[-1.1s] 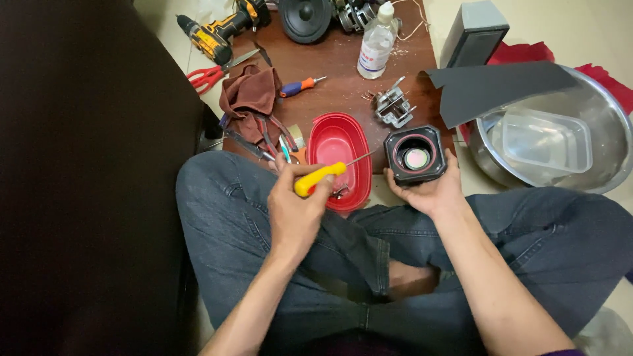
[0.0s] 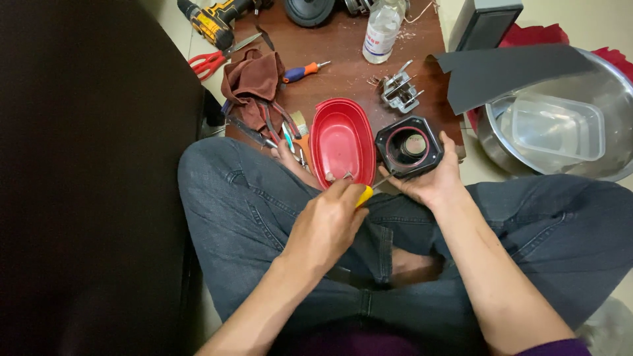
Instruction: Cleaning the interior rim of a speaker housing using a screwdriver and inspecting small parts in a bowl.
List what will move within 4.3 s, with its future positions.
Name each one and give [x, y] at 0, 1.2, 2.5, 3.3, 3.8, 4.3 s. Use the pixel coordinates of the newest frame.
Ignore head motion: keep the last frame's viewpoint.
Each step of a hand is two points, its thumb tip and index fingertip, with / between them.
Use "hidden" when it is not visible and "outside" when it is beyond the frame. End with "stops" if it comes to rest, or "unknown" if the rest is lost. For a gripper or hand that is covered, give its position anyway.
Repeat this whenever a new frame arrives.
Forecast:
yellow-handled screwdriver: [366, 194] [374, 204] [388, 179] [369, 190] [374, 207] [379, 195]
left hand: [361, 214]/[363, 191] [378, 212]/[365, 217] [387, 191]/[374, 178] [363, 179]/[353, 193] [368, 198]/[375, 211] [375, 212]/[369, 201]
right hand: [443, 129]/[402, 140] [425, 126]/[399, 142] [447, 135]/[408, 143] [442, 130]/[408, 139] [433, 125]/[405, 137] [440, 124]/[410, 136]

